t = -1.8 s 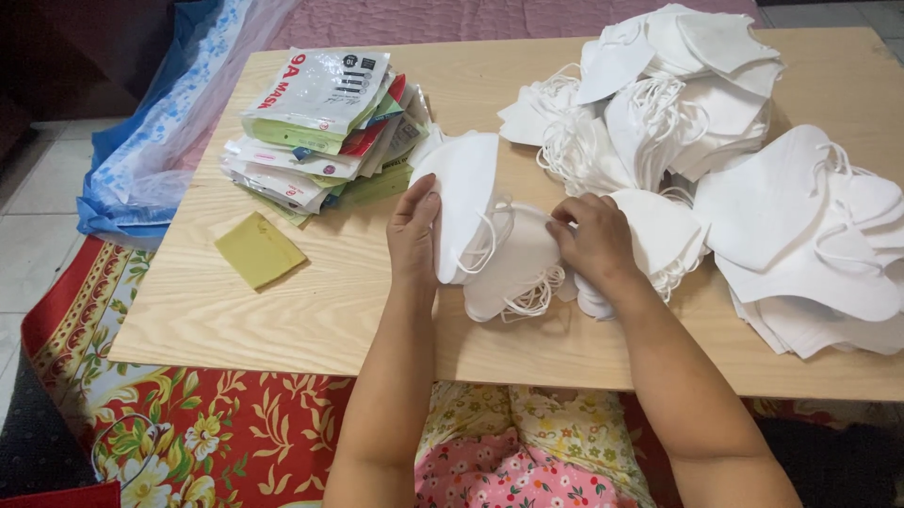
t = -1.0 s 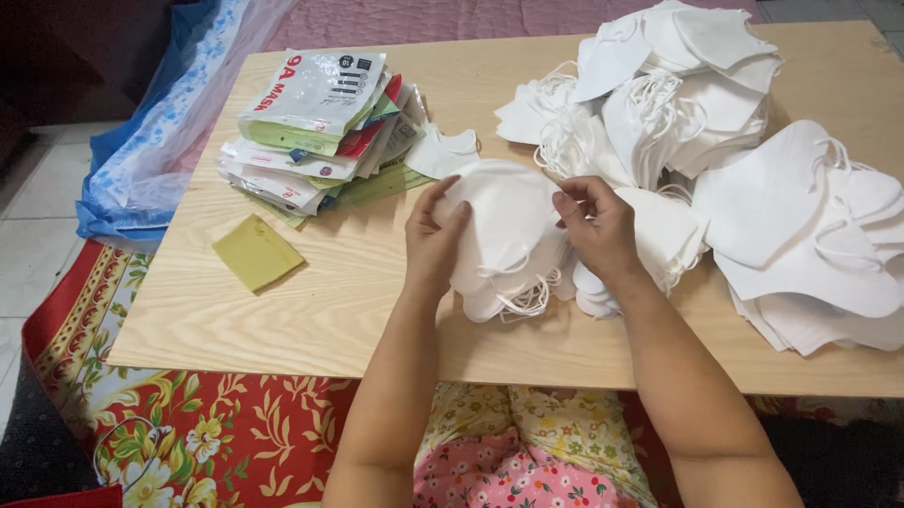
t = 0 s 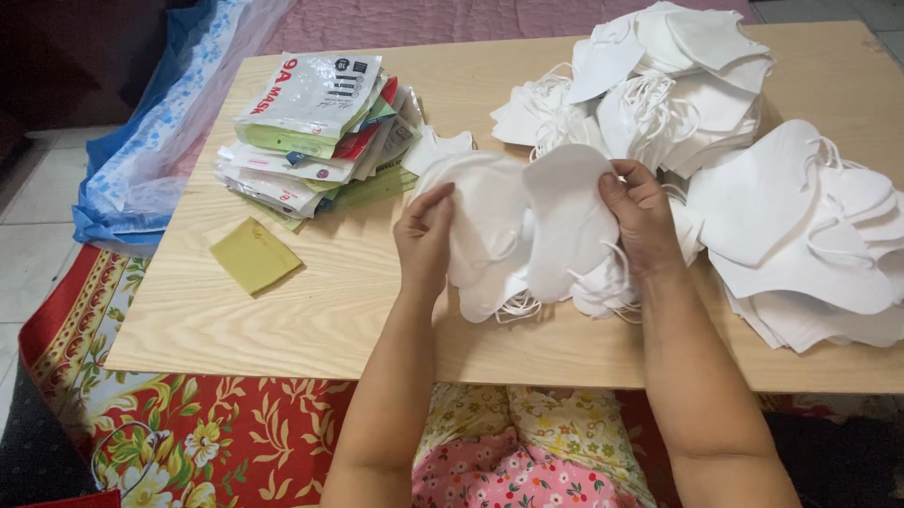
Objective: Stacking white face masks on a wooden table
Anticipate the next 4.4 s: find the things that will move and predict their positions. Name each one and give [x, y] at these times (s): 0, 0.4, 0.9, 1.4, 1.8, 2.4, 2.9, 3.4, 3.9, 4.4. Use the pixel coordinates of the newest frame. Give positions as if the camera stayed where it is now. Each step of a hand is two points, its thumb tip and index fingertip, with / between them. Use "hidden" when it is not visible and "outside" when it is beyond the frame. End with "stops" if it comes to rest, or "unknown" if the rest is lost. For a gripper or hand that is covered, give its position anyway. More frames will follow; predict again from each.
stack of white face masks: [477, 214] [501, 233] [476, 223] [496, 227] [442, 203] [436, 201] [481, 226] [480, 234] [484, 231] [499, 234]
white face mask: [569, 219] [512, 241] hidden hidden hidden hidden hidden hidden hidden hidden
white face mask: hidden hidden [547, 203] [506, 228] hidden hidden hidden hidden hidden hidden
white face mask: hidden hidden hidden hidden [507, 259] [558, 211] [525, 229] [536, 223] [569, 188] [513, 242]
left hand: [448, 199]/[446, 184] [480, 209]/[485, 199] [438, 198]/[447, 199] [467, 206]/[440, 176] [413, 196]/[407, 184] [409, 198]/[401, 183] [472, 202]/[474, 196] [475, 202]/[484, 206] [467, 214]/[468, 201] [487, 220]/[471, 202]
right hand: [606, 174]/[607, 169] [554, 193]/[554, 174] [600, 173]/[611, 158] [555, 191]/[558, 179] [525, 242]/[542, 208] [601, 180]/[607, 169] [574, 190]/[582, 185] [587, 183]/[596, 178] [629, 169]/[639, 161] [556, 195]/[558, 189]

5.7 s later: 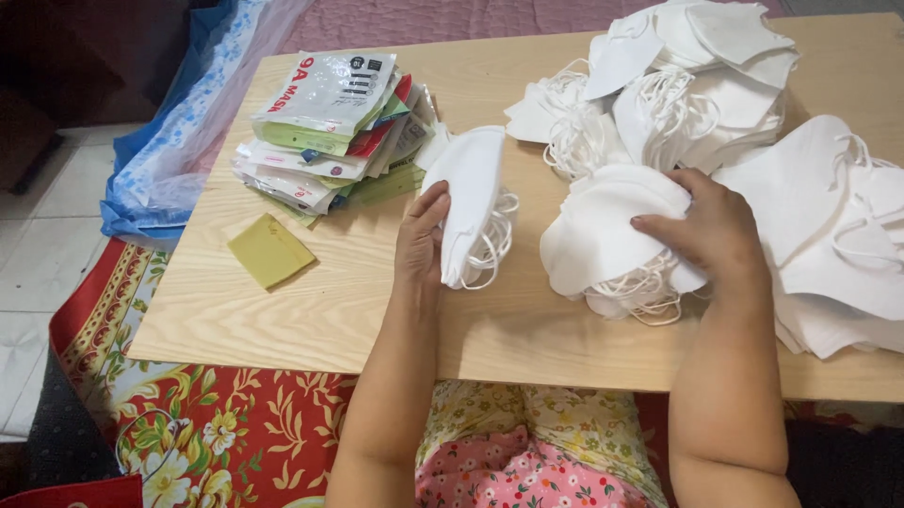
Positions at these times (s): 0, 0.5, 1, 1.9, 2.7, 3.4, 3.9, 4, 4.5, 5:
stack of white face masks: [469, 206] [495, 216] [497, 223] [498, 233] [509, 239] [522, 239] [516, 236] [516, 235] [511, 232] [521, 236]
small pile of white face masks: [614, 233] [623, 252] stops
white face mask: hidden [600, 233] [607, 195] [503, 235] hidden hidden hidden hidden hidden hidden
white face mask: hidden hidden hidden [593, 238] [637, 180] [526, 237] hidden hidden hidden hidden
white face mask: hidden hidden hidden hidden hidden [609, 228] [609, 228] [613, 224] [603, 236] [527, 234]
left hand: [450, 200]/[444, 187] [472, 208]/[464, 194] [474, 213]/[470, 197] [473, 207]/[471, 211] [485, 212]/[484, 208] [491, 211]/[483, 178] [483, 214]/[500, 203] [482, 213]/[499, 203] [478, 213]/[490, 199] [497, 220]/[486, 184]
right hand: [637, 225]/[667, 176] [629, 216]/[652, 190] [656, 180]/[671, 174] [602, 222]/[630, 189] [698, 153]/[706, 147] [604, 187]/[622, 168] [627, 205]/[663, 179] [629, 204]/[663, 181] [625, 182]/[644, 172] [627, 203]/[654, 181]

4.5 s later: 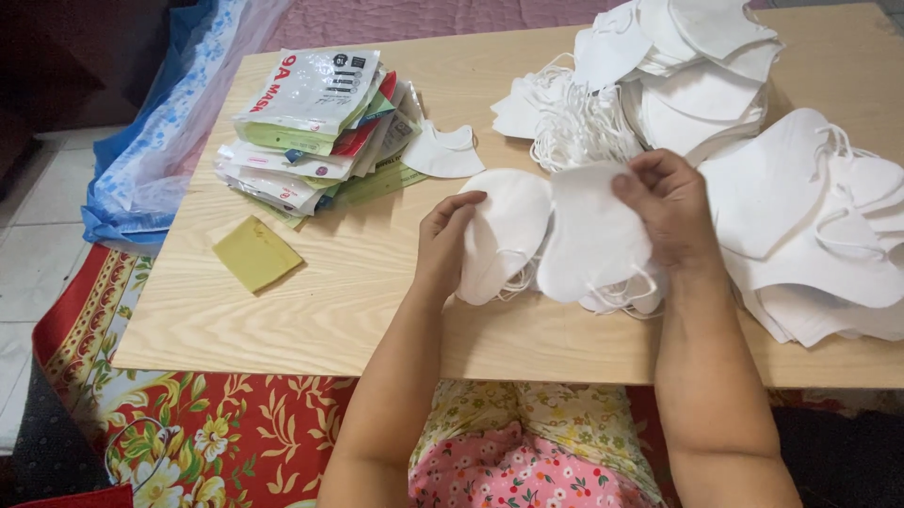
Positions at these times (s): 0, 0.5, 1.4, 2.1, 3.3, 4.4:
white face mask: [593, 233] [518, 232] hidden hidden hidden hidden
white face mask: hidden [607, 230] [613, 231] [506, 221] hidden hidden
white face mask: hidden hidden hidden [627, 229] [512, 220] hidden
white face mask: hidden hidden hidden hidden [615, 221] [593, 212]
left hand: [469, 211]/[480, 197] [488, 218]/[475, 182] [471, 208]/[476, 198] stops
right hand: [614, 178]/[633, 167] [616, 199]/[643, 176] [633, 197]/[652, 181] [679, 206]/[675, 192] [637, 216]/[660, 176] [620, 182]/[635, 145]

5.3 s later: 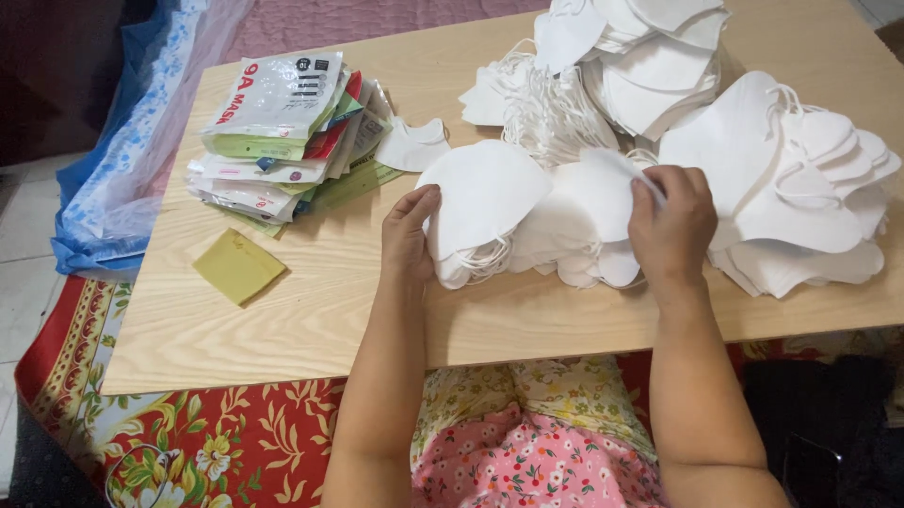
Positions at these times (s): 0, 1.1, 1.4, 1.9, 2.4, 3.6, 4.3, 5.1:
stack of white face masks: [477, 212] [493, 217] [474, 208] [472, 212] [482, 212] [482, 210] [414, 186] [491, 210]
white face mask: [605, 195] [503, 217] hidden hidden hidden hidden hidden hidden
white face mask: hidden hidden [578, 206] [604, 181] [488, 200] hidden hidden hidden
small bunch of white face masks: hidden hidden hidden hidden hidden hidden [470, 230] [605, 197]
left hand: [437, 193]/[433, 188] [478, 213]/[480, 194] [450, 205]/[450, 188] [450, 205]/[452, 192] [460, 200]/[450, 196] [457, 199]/[448, 189] [389, 185]/[377, 172] [463, 204]/[456, 187]
right hand: [640, 181]/[648, 174] [535, 187]/[552, 142] [601, 209]/[638, 174] [662, 163]/[676, 162] [579, 190]/[609, 165] [591, 194]/[611, 165] [463, 225]/[499, 157] [641, 168]/[658, 128]

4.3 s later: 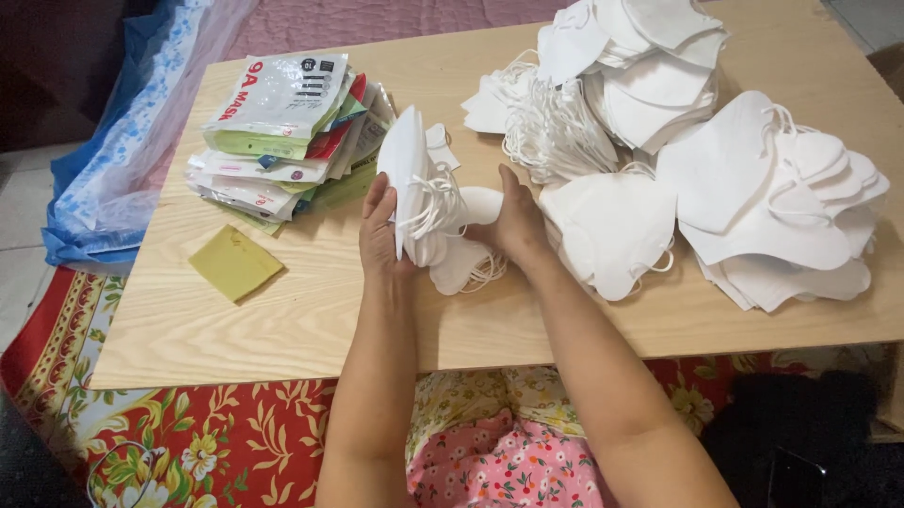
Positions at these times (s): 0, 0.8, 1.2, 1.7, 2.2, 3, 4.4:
stack of white face masks: [417, 190] [492, 218] [493, 224] [493, 224] [488, 225] [486, 227] [462, 220]
small bunch of white face masks: [470, 237] [603, 210] [624, 212] stops
white face mask: hidden hidden [613, 164] [498, 219] [489, 222] [486, 222] hidden
left hand: [392, 189]/[381, 176] [465, 210]/[458, 194] [469, 210]/[473, 198] [460, 203]/[465, 204] [463, 203]/[460, 206] [424, 194]/[452, 211] [430, 196]/[406, 172]
right hand: [464, 231]/[503, 166] [642, 182]/[660, 143] [675, 152]/[682, 147] [536, 177]/[537, 169] [520, 194]/[525, 174] [532, 186]/[524, 179] [533, 180]/[529, 169]

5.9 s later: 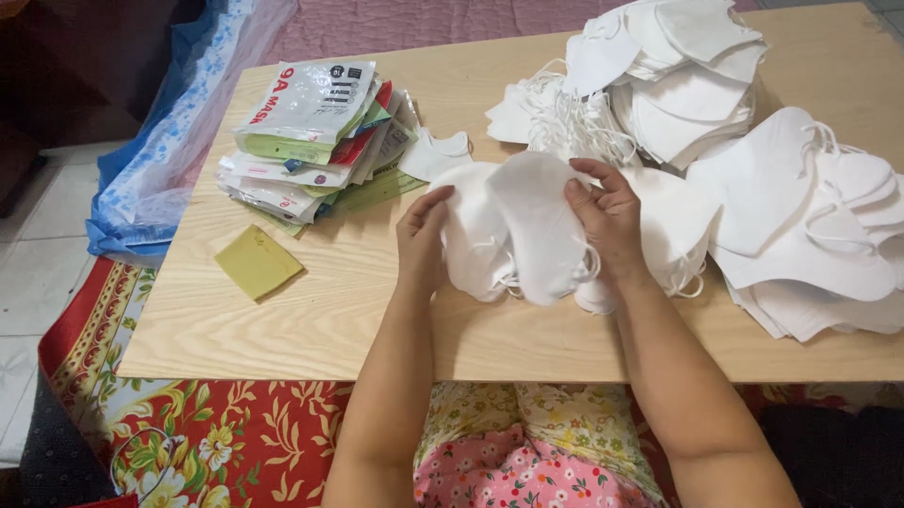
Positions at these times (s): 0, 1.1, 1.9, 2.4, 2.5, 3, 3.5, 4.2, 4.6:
stack of white face masks: [473, 226] [488, 233] [434, 203] [435, 205] [435, 205] [444, 202] [461, 220] [473, 227] [488, 227]
white face mask: hidden hidden [502, 241] [502, 241] [502, 241] [529, 200] [538, 206] [479, 227] hidden
white face mask: hidden hidden hidden hidden hidden [553, 207] [607, 249] [542, 213] [495, 227]
left hand: [445, 206]/[449, 189] [434, 204]/[445, 210] [413, 201]/[407, 187] [411, 201]/[407, 189] [409, 202]/[405, 190] [409, 207]/[406, 188] [419, 190]/[433, 192] [452, 207]/[457, 191] [461, 206]/[450, 187]
right hand: [570, 184]/[579, 167] [571, 187]/[578, 186] [516, 235]/[535, 191] [522, 230]/[541, 186] [537, 220]/[541, 188] [587, 182]/[596, 175] [598, 198]/[589, 179] [574, 187]/[580, 178] [542, 191]/[538, 180]

